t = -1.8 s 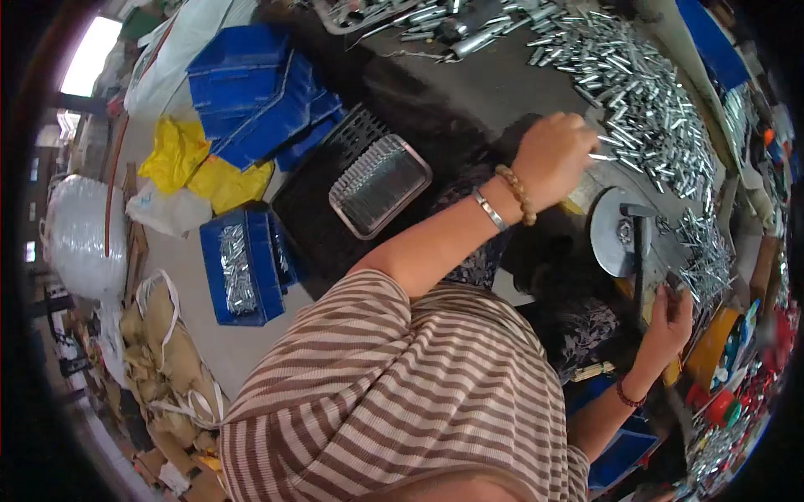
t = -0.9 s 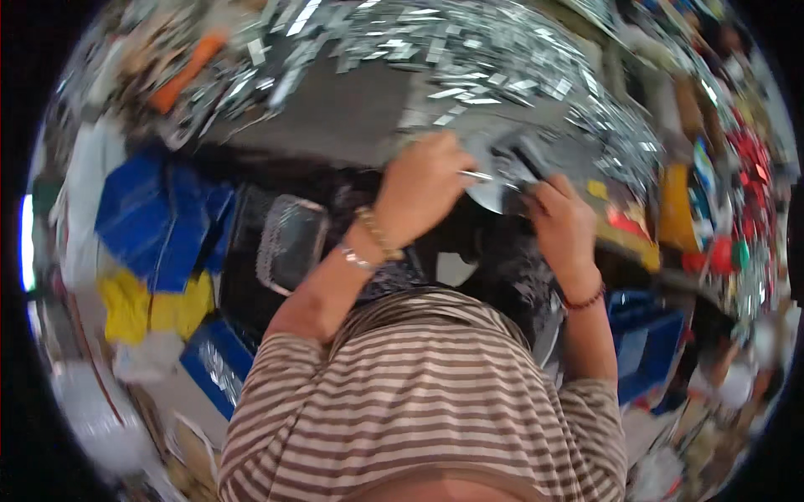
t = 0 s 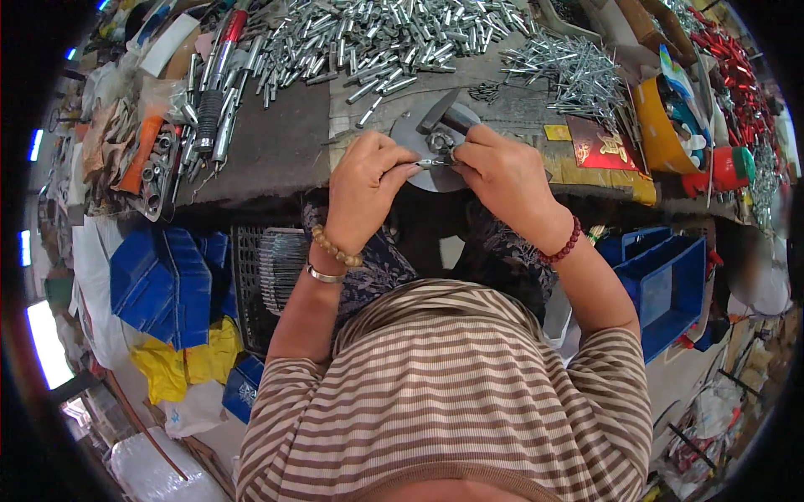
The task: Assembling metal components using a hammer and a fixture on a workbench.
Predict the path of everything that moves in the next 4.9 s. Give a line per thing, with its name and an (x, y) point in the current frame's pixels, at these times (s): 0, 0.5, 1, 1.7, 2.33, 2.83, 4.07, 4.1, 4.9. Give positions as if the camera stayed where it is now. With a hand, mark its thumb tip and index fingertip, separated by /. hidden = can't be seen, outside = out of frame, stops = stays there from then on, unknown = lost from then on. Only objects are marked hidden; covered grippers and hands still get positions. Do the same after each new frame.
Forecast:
dark-handled hammer: (457, 123) (457, 123) (457, 123) (457, 123) (457, 123) (457, 123) (473, 141) stops
thin metal rod: (443, 163) (441, 169) (460, 168) (462, 170) (440, 167) (431, 170) (459, 167) (459, 167) (438, 224)
left hand: (410, 170)/(409, 159) (409, 174)/(409, 167) (411, 174)/(413, 167) (417, 177)/(415, 167) (411, 175)/(408, 169) (404, 175)/(407, 170) (412, 175)/(411, 166) (412, 175)/(410, 166) (410, 191)/(394, 157)
right hand: (463, 164)/(464, 162) (458, 172)/(460, 168) (515, 105)/(524, 96) (499, 111)/(509, 104) (442, 174)/(444, 157) (437, 177)/(437, 165) (499, 183)/(496, 169) (500, 177)/(495, 162) (438, 237)/(438, 232)

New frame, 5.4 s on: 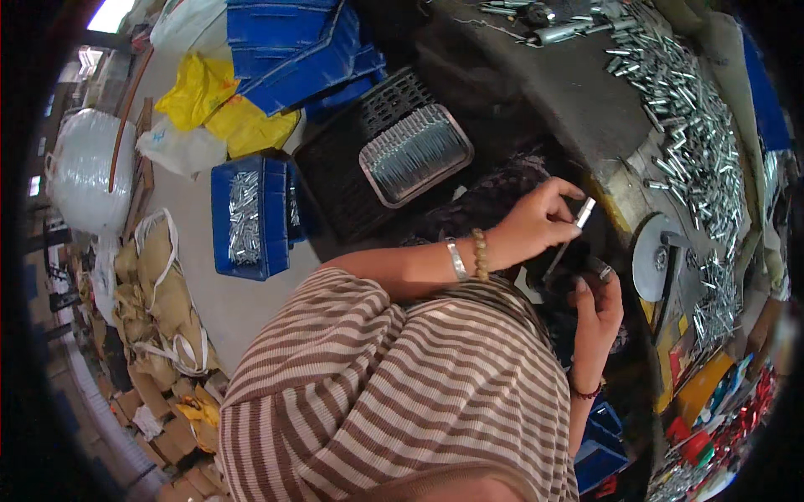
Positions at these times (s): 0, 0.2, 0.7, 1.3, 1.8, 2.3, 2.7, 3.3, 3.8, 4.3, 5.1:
silver metal sleeve: (584, 212) (505, 170) (408, 159) (387, 147) (397, 135) (405, 120) (403, 121) hidden hidden hidden hidden
thin metal rod: (558, 255) (496, 216) (419, 190) hidden hidden hidden hidden hidden hidden hidden hidden
left hand: (575, 234)/(578, 200) (508, 187)/(502, 161) (415, 165)/(404, 152) (402, 150)/(390, 140) (408, 138)/(397, 129) (414, 126)/(402, 117) (413, 127)/(397, 119) (413, 133)/(401, 113) (413, 133)/(401, 116) (432, 121)/(420, 108) (426, 81)/(417, 74)
right hand: (581, 284)/(587, 266) (574, 273)/(578, 255) (541, 271)/(549, 264) (529, 277)/(537, 264) (529, 274)/(537, 263) (529, 274)/(536, 265) (527, 274)/(535, 266) (528, 275)/(536, 266) (527, 275)/(535, 266) (526, 278)/(534, 265) (519, 274)/(527, 272)

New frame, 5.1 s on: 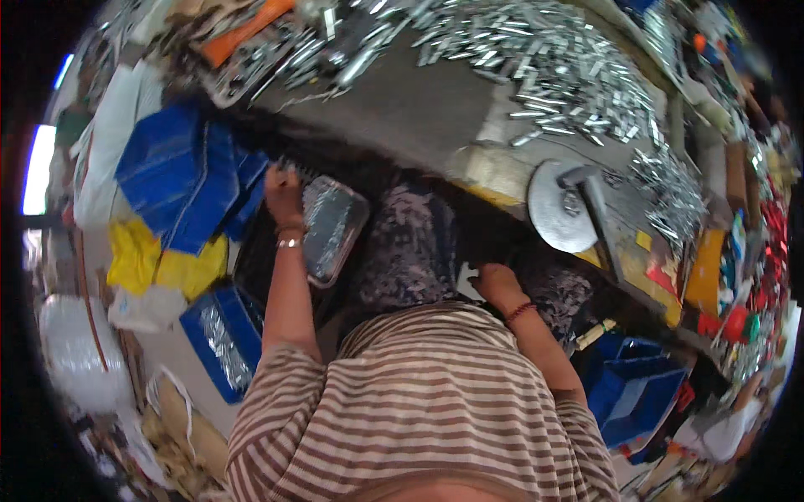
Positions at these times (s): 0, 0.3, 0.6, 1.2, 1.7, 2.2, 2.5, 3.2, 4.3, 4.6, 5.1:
silver metal sleeve: (526, 137) (526, 137) (519, 128) (458, 114) (453, 115) (459, 116) (458, 115) (458, 111) (450, 108) (455, 108) (522, 178)
left hand: (293, 167)/(283, 164) (398, 125)/(394, 108) (513, 136)/(519, 114) (456, 120)/(460, 99) (453, 124)/(459, 99) (462, 125)/(462, 102) (462, 125)/(461, 99) (461, 122)/(458, 92) (452, 115)/(449, 83) (458, 114)/(454, 83) (517, 176)/(519, 164)
right hand: (470, 281)/(478, 274) (465, 280)/(470, 271) (464, 266)/(463, 249) (465, 271)/(465, 261) (463, 272)/(465, 267) (464, 276)/(466, 270) (465, 277)/(465, 265) (467, 275)/(469, 270) (636, 260)/(642, 254) (657, 229)/(659, 226) (598, 247)/(612, 239)

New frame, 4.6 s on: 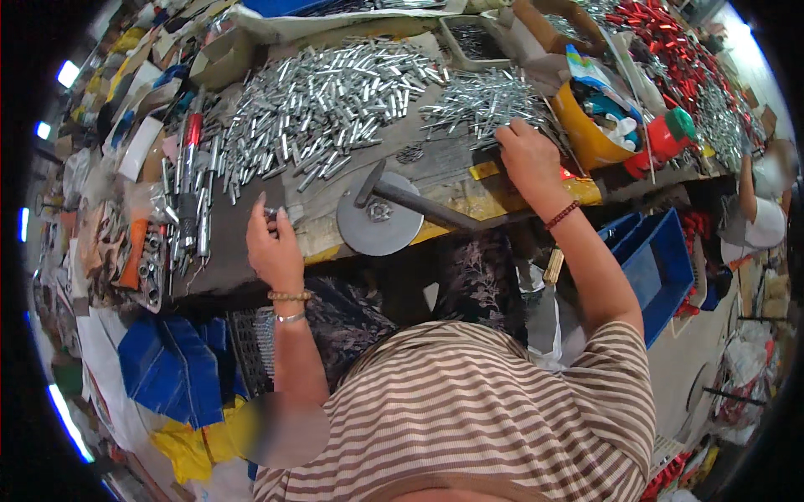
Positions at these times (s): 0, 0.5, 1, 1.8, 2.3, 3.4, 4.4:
silver metal sleeve: (271, 213) (333, 225) (361, 233) (369, 231) (370, 234) (373, 228) (362, 222)
thin metal rod: hidden (418, 214) (388, 227) (388, 227) (406, 226) (385, 224) hidden
left hand: (280, 213)/(262, 196) (332, 226)/(329, 216) (359, 238)/(355, 227) (362, 237)/(359, 229) (361, 237)/(362, 229) (362, 236)/(362, 225) (353, 236)/(355, 226)
right hand: (506, 146)/(504, 142) (436, 217)/(436, 204) (413, 228)/(411, 223) (407, 226)/(405, 220) (425, 192)/(425, 181) (393, 227)/(388, 218) (384, 230)/(377, 223)

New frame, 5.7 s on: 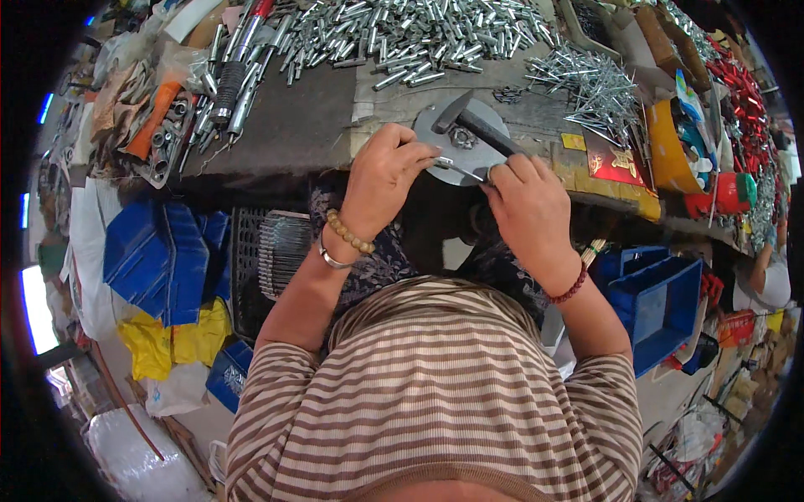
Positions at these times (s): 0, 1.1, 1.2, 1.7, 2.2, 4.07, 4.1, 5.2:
silver metal sleeve: (441, 161) (410, 173) (388, 177) (298, 223) (282, 291) hidden hidden hidden
thin metal rod: (470, 174) (425, 214) (407, 222) (330, 245) hidden hidden hidden hidden
silver metal sleeve: (389, 80) hidden hidden hidden hidden (365, 85) (373, 81) (438, 150)
left hand: (425, 162)/(434, 151) (417, 194)/(393, 163) (397, 197)/(374, 169) (305, 228)/(292, 220) (287, 290)/(276, 289) (367, 91)/(363, 76) (373, 87)/(368, 73) (437, 157)/(432, 145)
right hand: (492, 188)/(498, 181) (434, 235)/(428, 223) (423, 241)/(415, 225) (488, 166)/(481, 158) (497, 156)/(492, 156) (470, 199)/(477, 195) (471, 201)/(481, 196) (506, 170)/(510, 152)

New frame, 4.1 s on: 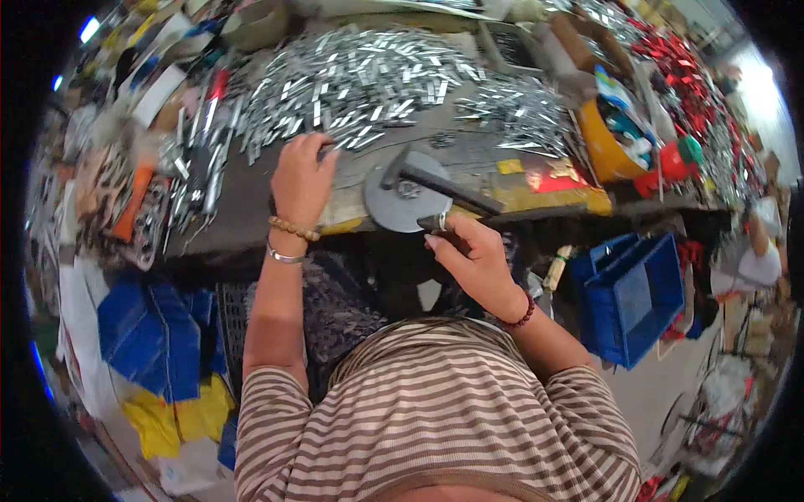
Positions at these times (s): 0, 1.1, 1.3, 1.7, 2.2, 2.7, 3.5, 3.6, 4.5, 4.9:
silver metal sleeve: (329, 148) (393, 203) (390, 207) (394, 208) (399, 207) (401, 211) (400, 217) (398, 217) (397, 208) (400, 210)
thin metal rod: hidden (469, 195) (441, 205) (427, 205) (422, 207) (417, 211) (429, 214) (431, 216) (412, 209) (429, 209)
left hand: (330, 153)/(325, 140) (395, 208)/(389, 199) (384, 213)/(378, 202) (390, 214)/(386, 205) (387, 213)/(386, 206) (388, 216)/(390, 207) (391, 221)/(386, 216) (392, 222)/(388, 216) (389, 215)/(387, 211) (391, 214)/(390, 206)
right hand: (431, 243)/(439, 236) (458, 209)/(459, 192) (454, 212)/(450, 199) (444, 211)/(445, 200) (444, 212)/(445, 205) (436, 213)/(432, 209) (449, 151)/(455, 142) (449, 156)/(454, 146) (410, 193)/(412, 168) (417, 206)/(414, 171)

